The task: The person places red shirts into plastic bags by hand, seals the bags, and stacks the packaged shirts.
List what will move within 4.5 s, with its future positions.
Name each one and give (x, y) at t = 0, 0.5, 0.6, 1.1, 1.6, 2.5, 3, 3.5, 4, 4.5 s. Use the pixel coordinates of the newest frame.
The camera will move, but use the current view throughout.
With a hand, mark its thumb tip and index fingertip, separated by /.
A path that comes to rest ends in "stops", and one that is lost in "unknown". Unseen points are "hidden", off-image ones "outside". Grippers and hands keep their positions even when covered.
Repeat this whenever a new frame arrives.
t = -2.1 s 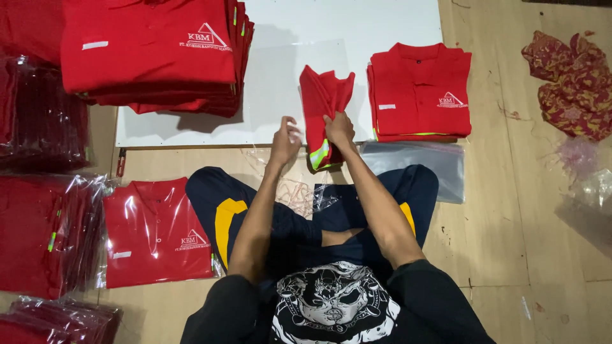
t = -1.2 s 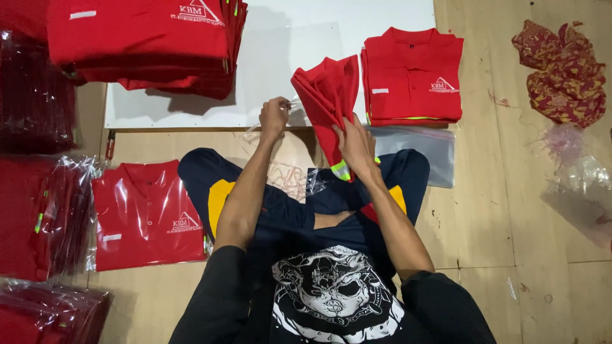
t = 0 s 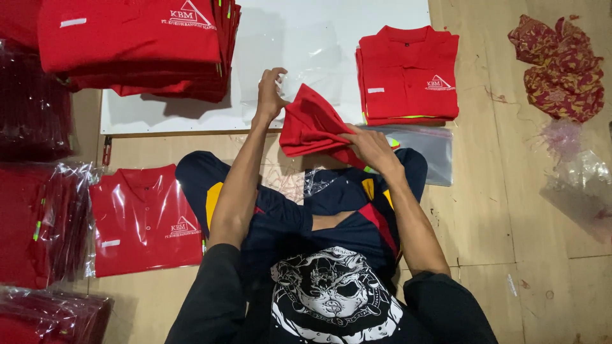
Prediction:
folded red polo shirt: (318, 127) (335, 109) (332, 109) (328, 114) (333, 114) (327, 108) (330, 115) (329, 118) (329, 120) (330, 109)
clear plastic bag: (292, 69) (292, 70) (292, 69) (291, 68) (300, 69) (298, 64) (312, 69) (305, 79) (307, 81) (314, 87)
left hand: (292, 104)/(287, 73) (300, 115)/(292, 84) (294, 108)/(291, 86) (297, 90)/(299, 87) (323, 95)/(327, 79) (325, 107)/(333, 86) (325, 121)/(323, 96) (297, 127)/(294, 130) (285, 116)/(289, 121) (307, 132)/(310, 145)
right hand: (351, 145)/(340, 139) (349, 130)/(349, 120) (346, 131)/(345, 122) (347, 132)/(343, 128) (340, 129)/(337, 123) (339, 127)/(333, 120) (339, 131)/(338, 130) (333, 130)/(337, 131) (336, 133)/(337, 132) (331, 121)/(333, 124)

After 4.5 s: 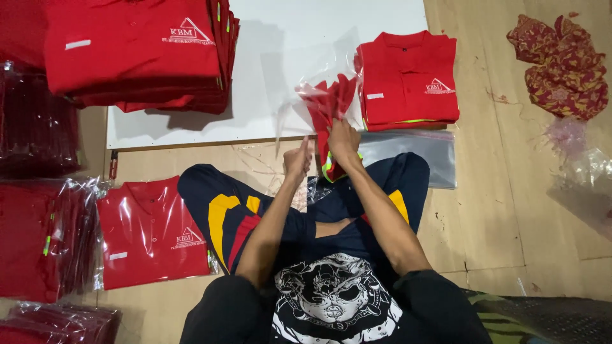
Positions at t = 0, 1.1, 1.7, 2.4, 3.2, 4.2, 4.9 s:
folded red polo shirt: (328, 115) (320, 105) (314, 105) (315, 120) (315, 110) (316, 123) (319, 119)
clear plastic bag: (311, 94) (304, 80) (304, 88) (306, 105) (309, 111) (315, 118) (316, 114)
left hand: (306, 138)/(309, 151) (343, 132)/(349, 116) (349, 148)/(352, 143) (266, 129)/(296, 131) (284, 132)/(282, 133) (278, 137)/(278, 138) (274, 140)/(275, 138)
right hand: (329, 127)/(331, 129) (332, 130)/(329, 131) (325, 120)/(322, 119) (312, 124)/(318, 122) (319, 127)/(319, 114) (300, 123)/(295, 110) (270, 118)/(265, 103)

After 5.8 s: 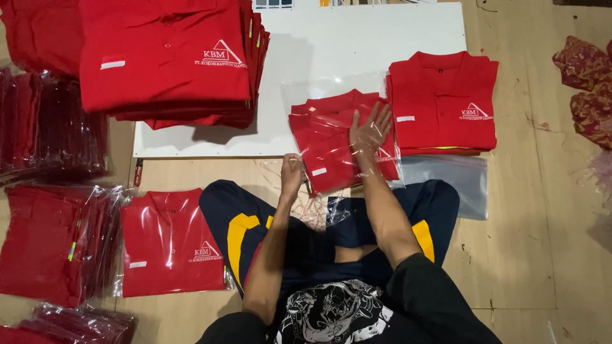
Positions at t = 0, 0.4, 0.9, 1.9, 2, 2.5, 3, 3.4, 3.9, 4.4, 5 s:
folded red polo shirt: (342, 140) (346, 141) (342, 139) (335, 115) (334, 120) (331, 132) (335, 126) (334, 127) (334, 130) stops
clear plastic bag: (340, 134) (344, 137) (340, 134) (334, 121) (333, 125) (330, 135) (335, 129) (334, 129) (334, 132) stops
left hand: (301, 160)/(301, 158) (298, 155)/(298, 154) (309, 166)/(298, 162) (297, 161)/(289, 152) (297, 161)/(286, 153) (310, 178)/(283, 157) (360, 168)/(369, 150) (367, 166)/(366, 163) (368, 166)/(372, 159) (366, 167)/(371, 158) (299, 170)/(285, 169)
right hand: (356, 112)/(378, 101) (334, 183)/(335, 166) (350, 173)/(353, 180) (337, 150)/(346, 146) (333, 155)/(342, 150) (353, 153)/(346, 167) (347, 137)/(360, 120) (351, 106)/(362, 92) (349, 105)/(366, 88) (346, 104)/(364, 91) (320, 180)/(331, 162)

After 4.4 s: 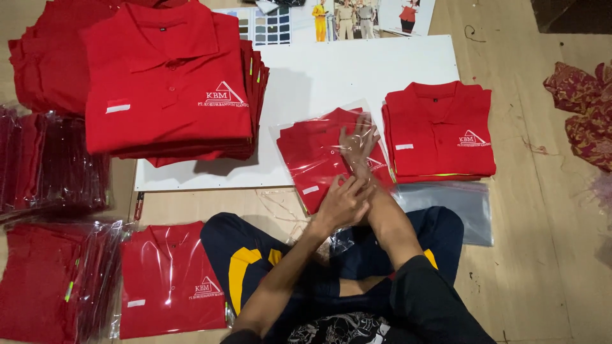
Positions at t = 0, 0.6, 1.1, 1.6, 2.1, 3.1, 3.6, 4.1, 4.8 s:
folded red polo shirt: (332, 157) (330, 157) (329, 149) (325, 144) (324, 143) (323, 144) (320, 146) (324, 144) (333, 152)
clear plastic bag: (332, 159) (330, 161) (329, 154) (325, 150) (325, 149) (323, 151) (321, 153) (324, 149) (332, 155)
left hand: (367, 196)/(372, 187) (297, 196)/(283, 194) (304, 196)/(292, 186) (295, 192)/(283, 180) (294, 194)/(285, 179) (292, 190)/(284, 181) (291, 191)/(284, 183) (296, 191)/(291, 185) (300, 197)/(287, 189)
right hand: (344, 126)/(362, 113) (320, 207)/(331, 188) (312, 193)/(321, 172) (325, 179)/(338, 158) (323, 176)/(335, 155) (322, 185)/(332, 163) (349, 212)/(353, 193) (346, 184)/(337, 193) (344, 185)/(349, 190)

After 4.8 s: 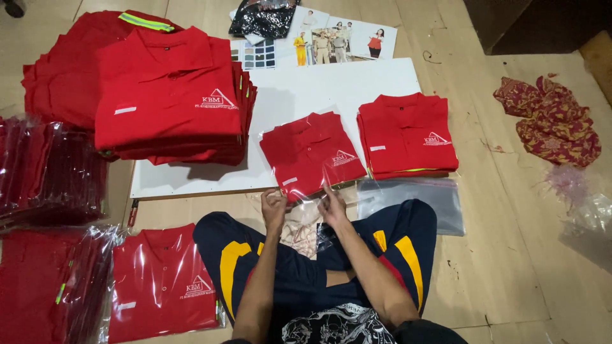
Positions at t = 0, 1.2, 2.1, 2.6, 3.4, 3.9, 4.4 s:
folded red polo shirt: (312, 155) (298, 154) (304, 150) (302, 151) (307, 148) stops
clear plastic bag: (312, 158) (299, 162) (305, 160) (303, 160) (308, 157) stops
left hand: (286, 196)/(274, 191) (288, 203)/(280, 196) (266, 199)/(250, 203) (280, 192)/(275, 192) (270, 201)/(272, 200) (273, 200)/(272, 200) (275, 198)/(272, 198)
right hand: (324, 183)/(329, 189) (310, 211)/(305, 197) (320, 207)/(319, 198) (322, 206)/(319, 190) (278, 211)/(276, 208) stops

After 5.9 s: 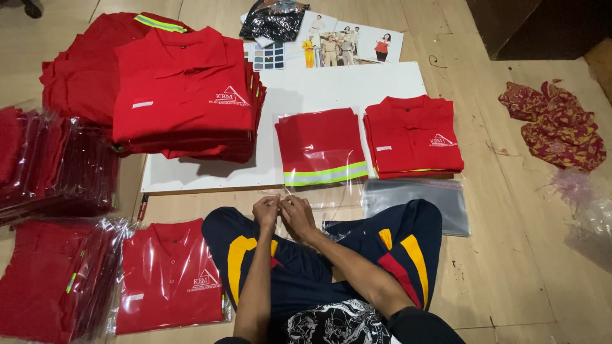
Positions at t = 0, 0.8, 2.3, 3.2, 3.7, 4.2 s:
right hand: (281, 208)/(280, 204) (286, 208)/(286, 206) (336, 196)/(337, 196) (371, 183)/(382, 189) (361, 183)/(362, 178) (306, 230)/(305, 228)

